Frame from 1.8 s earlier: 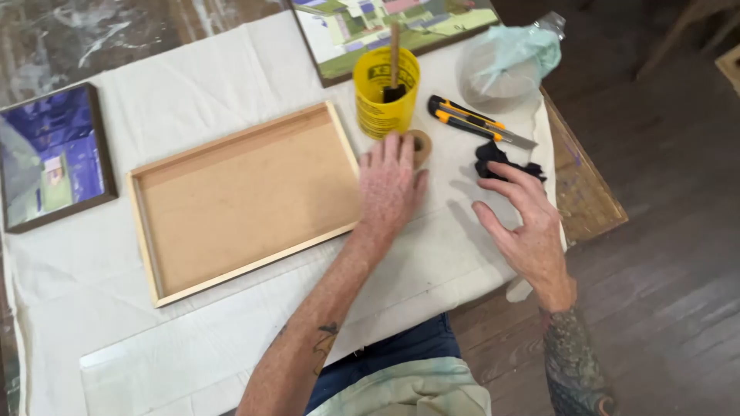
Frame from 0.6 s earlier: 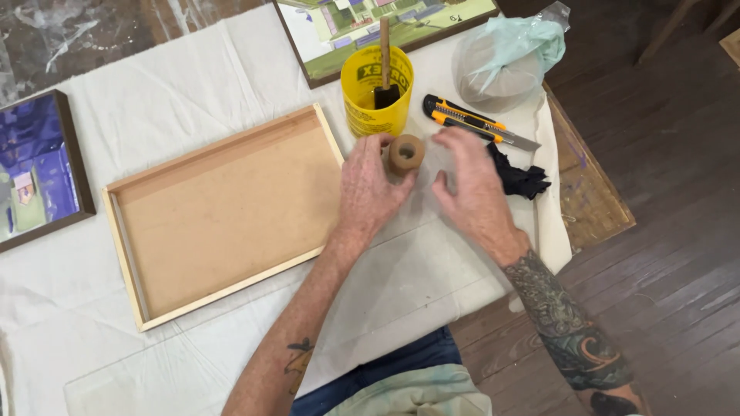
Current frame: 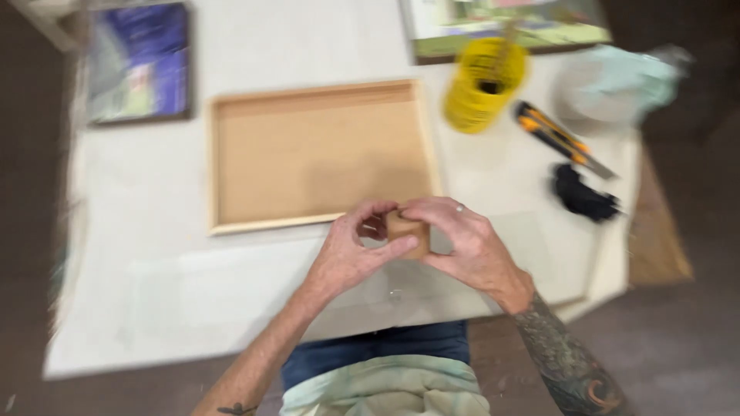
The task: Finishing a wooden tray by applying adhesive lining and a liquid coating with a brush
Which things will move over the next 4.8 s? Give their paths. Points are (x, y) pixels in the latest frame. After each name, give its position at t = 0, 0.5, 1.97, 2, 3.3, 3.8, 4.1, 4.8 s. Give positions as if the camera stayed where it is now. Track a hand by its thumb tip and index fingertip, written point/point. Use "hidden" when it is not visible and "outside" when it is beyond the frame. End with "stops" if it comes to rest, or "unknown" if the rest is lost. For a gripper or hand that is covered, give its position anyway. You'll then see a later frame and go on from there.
brown paper tape roll: (408, 233) (257, 207) (268, 210) (269, 210) (287, 218) stops
left hand: (414, 246)/(397, 210) (230, 241)/(218, 199) (227, 235)/(219, 231) (227, 234)/(220, 230) (227, 235)/(224, 219) (211, 213)/(216, 221) (216, 223)/(223, 219) (220, 224)/(224, 222)
right hand: (407, 249)/(400, 211) (252, 237)/(255, 187) (257, 235)/(259, 189) (258, 235)/(261, 188) (282, 235)/(278, 196) stops

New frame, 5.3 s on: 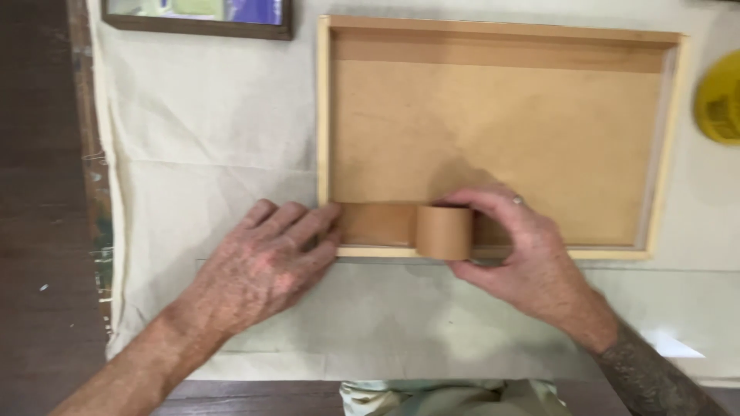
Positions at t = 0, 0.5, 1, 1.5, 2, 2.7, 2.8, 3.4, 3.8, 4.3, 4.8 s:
brown paper tape roll: (444, 232) (735, 246) outside hidden hidden hidden hidden hidden hidden hidden outside
left hand: (324, 251)/(334, 235) (321, 261)/(326, 238) (318, 255)/(321, 238) (320, 255)/(323, 238) (319, 255)/(323, 238) (324, 257)/(325, 237) (323, 256)/(324, 237) (322, 256)/(323, 239) (340, 258)/(332, 241) (597, 223)/(641, 205) (666, 261)/(656, 236)
right hand: (452, 258)/(448, 199) (727, 274)/(736, 214) (711, 288)/(715, 228) (653, 248)/(654, 241) (652, 251)/(651, 241) (650, 237)/(653, 229) (644, 231)/(655, 227) (642, 258)/(650, 246) (644, 253)/(653, 215) (651, 248)/(664, 233) outside

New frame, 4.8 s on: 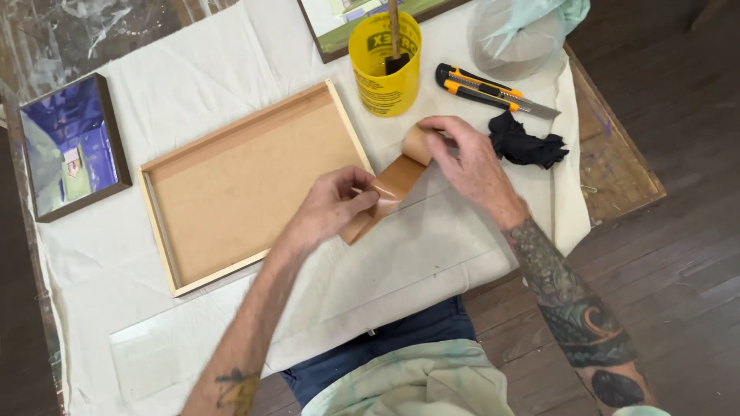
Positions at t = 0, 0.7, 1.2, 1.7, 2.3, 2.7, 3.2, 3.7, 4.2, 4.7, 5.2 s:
brown paper tape roll: (419, 144) (419, 193) (419, 180) (422, 178) (427, 177) (430, 180) (432, 190) (432, 194) (433, 192) (435, 196) (438, 197)
left hand: (378, 198)/(379, 186) (419, 167)/(408, 145) (413, 146)/(411, 137) (419, 143)/(410, 129) (420, 145)/(409, 134) (424, 149)/(416, 137) (433, 159)/(424, 147) (432, 160)/(425, 148) (433, 159)/(421, 143) (435, 161)/(420, 148) (438, 165)/(427, 148)
right hand: (426, 138)/(417, 124) (432, 158)/(431, 144) (436, 142)/(434, 135) (434, 149)/(444, 136) (443, 145)/(450, 134) (433, 146)/(443, 122) (453, 152)/(454, 144) (437, 149)/(441, 141) (448, 151)/(444, 138) (439, 151)/(439, 143) (444, 153)/(444, 144)

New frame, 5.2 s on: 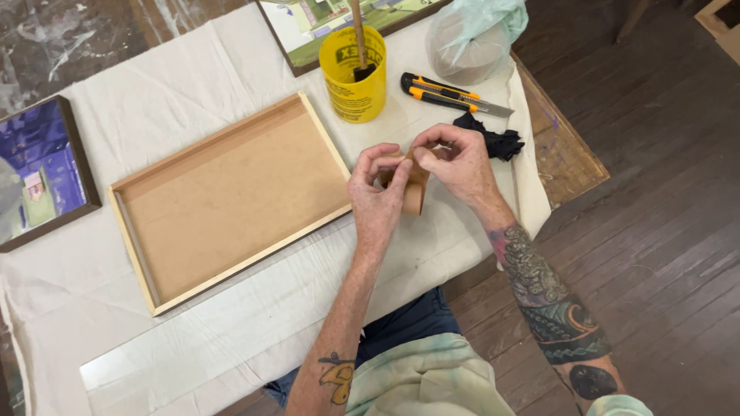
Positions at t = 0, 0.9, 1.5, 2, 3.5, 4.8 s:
brown paper tape roll: (413, 192) (400, 198) (396, 172) (401, 182) (390, 192) (394, 201)
orange and black utility knife: (450, 95) (450, 95) (450, 95) (450, 95) (525, 66) (476, 138)
left hand: (411, 162)/(398, 147) (393, 175)/(383, 155) (403, 167)/(409, 166) (397, 165)/(398, 164) (389, 172)/(384, 151) (399, 176)/(394, 152)
right hand: (415, 151)/(414, 143) (417, 160)/(418, 153) (414, 164)/(412, 160) (413, 167)/(413, 162) (491, 59)/(497, 49) (449, 143)/(446, 138)

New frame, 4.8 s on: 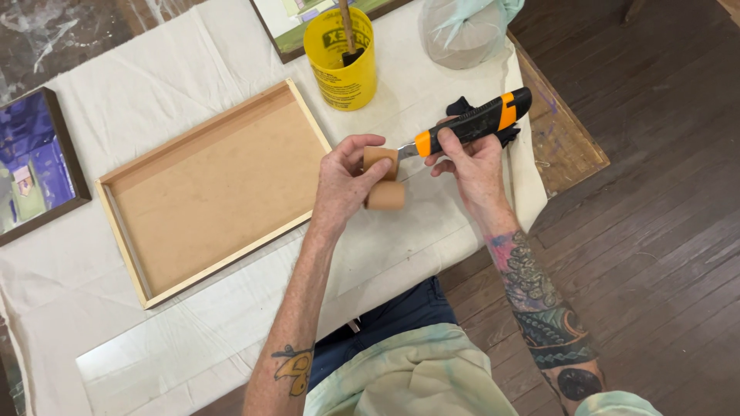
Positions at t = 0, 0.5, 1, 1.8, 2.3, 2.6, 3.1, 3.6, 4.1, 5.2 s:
brown paper tape roll: (385, 191) (381, 185) (378, 195) (382, 195) (377, 200) (382, 201) (384, 171) (386, 172) (375, 139) (375, 139)
cut strip of brown tape: hidden hidden hidden hidden hidden hidden hidden (346, 193) (426, 186) (603, 187)
orange and black utility knife: (468, 125) (494, 144) (468, 147) (465, 130) (473, 120) (460, 128) (450, 46) (431, 95) stops
left hand: (390, 165)/(385, 140) (381, 159)/(379, 142) (380, 172)/(380, 151) (396, 173)/(389, 159) (395, 175)/(387, 164) (396, 176)/(390, 164) (377, 154)/(368, 125) (335, 176)/(351, 161) (413, 165)/(427, 150) (581, 179)/(587, 173)
right hand: (441, 130)/(438, 125) (470, 149)/(470, 147) (436, 155)/(436, 146) (439, 131)/(437, 128) (449, 122)/(447, 120) (436, 128)/(436, 124) (442, 62)/(440, 30) (414, 183)/(362, 158) (441, 136)/(439, 114) (608, 219)/(599, 216)

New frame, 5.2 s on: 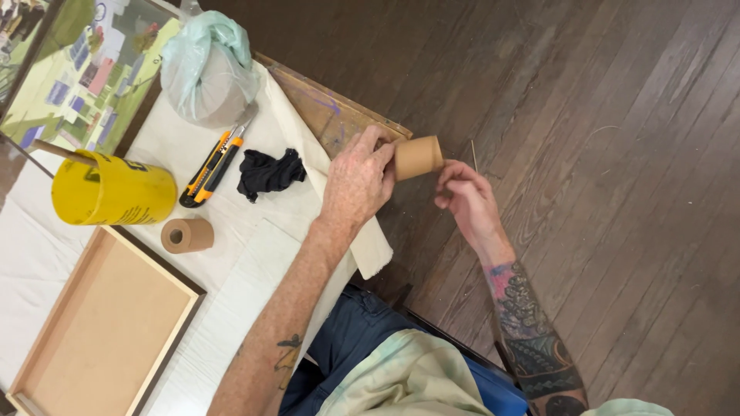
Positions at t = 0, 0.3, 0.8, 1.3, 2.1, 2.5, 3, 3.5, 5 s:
cut strip of brown tape: (416, 157) (411, 159) (413, 178) (412, 182) (430, 194) (430, 188) (397, 153) (389, 150) (394, 175)
left hand: (392, 162)/(393, 153) (392, 171)/(393, 151) (384, 154)/(397, 148) (384, 156)/(386, 148) (385, 161)/(397, 155) (382, 172)/(399, 149) (359, 136)/(346, 114) (334, 115)/(330, 99) (362, 141)/(357, 131)
right hand: (447, 180)/(440, 179) (421, 164)/(439, 140) (431, 176)/(422, 185) (420, 221)/(423, 219) (458, 230)/(464, 220) (461, 226)/(467, 216) (439, 199)/(445, 186) (439, 200)/(439, 200) (434, 220)/(436, 220)

